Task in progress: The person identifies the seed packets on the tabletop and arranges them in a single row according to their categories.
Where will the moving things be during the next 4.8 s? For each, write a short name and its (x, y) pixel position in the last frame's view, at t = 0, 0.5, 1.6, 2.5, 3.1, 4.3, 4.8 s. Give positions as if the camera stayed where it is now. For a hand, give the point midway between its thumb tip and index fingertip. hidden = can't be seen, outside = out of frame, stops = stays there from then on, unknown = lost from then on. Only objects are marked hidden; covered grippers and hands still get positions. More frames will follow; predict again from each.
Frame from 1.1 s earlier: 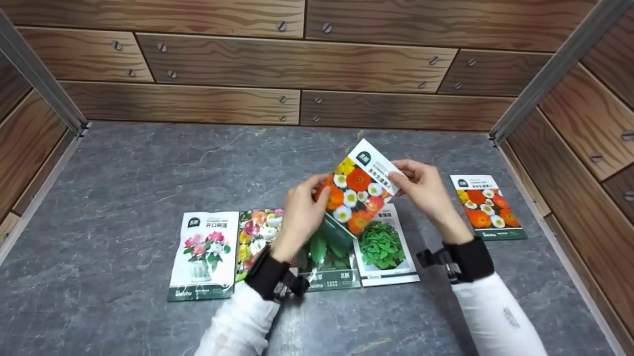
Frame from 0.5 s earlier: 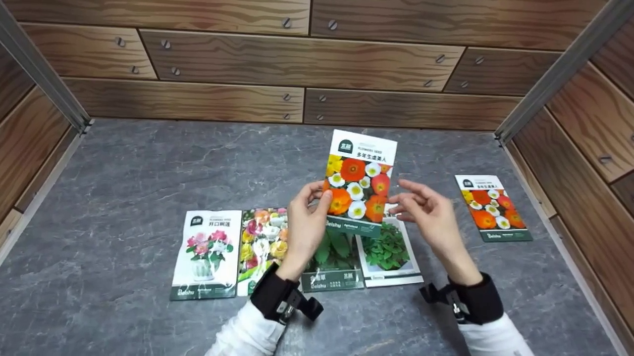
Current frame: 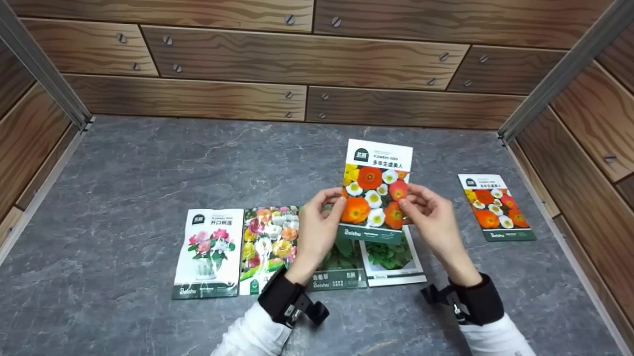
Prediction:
orange and white poppy seed packet: (375, 191) (383, 196) (447, 221) (445, 238) (444, 242) stops
left hand: (354, 201) (367, 213) (436, 250) (439, 280) (436, 282) (421, 247) unknown
right hand: (407, 198) (417, 197) (473, 216) (469, 233) (460, 238) (463, 221) (507, 210)

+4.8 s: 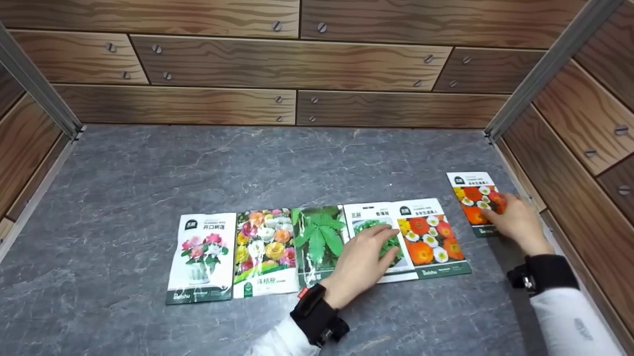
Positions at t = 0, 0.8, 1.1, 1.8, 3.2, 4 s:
orange and white poppy seed packet: (482, 203) (482, 196) (475, 190) (412, 198) (482, 218) (481, 229)
right hand: (495, 206) (511, 198) (501, 194) (439, 201) (509, 214) (507, 225)

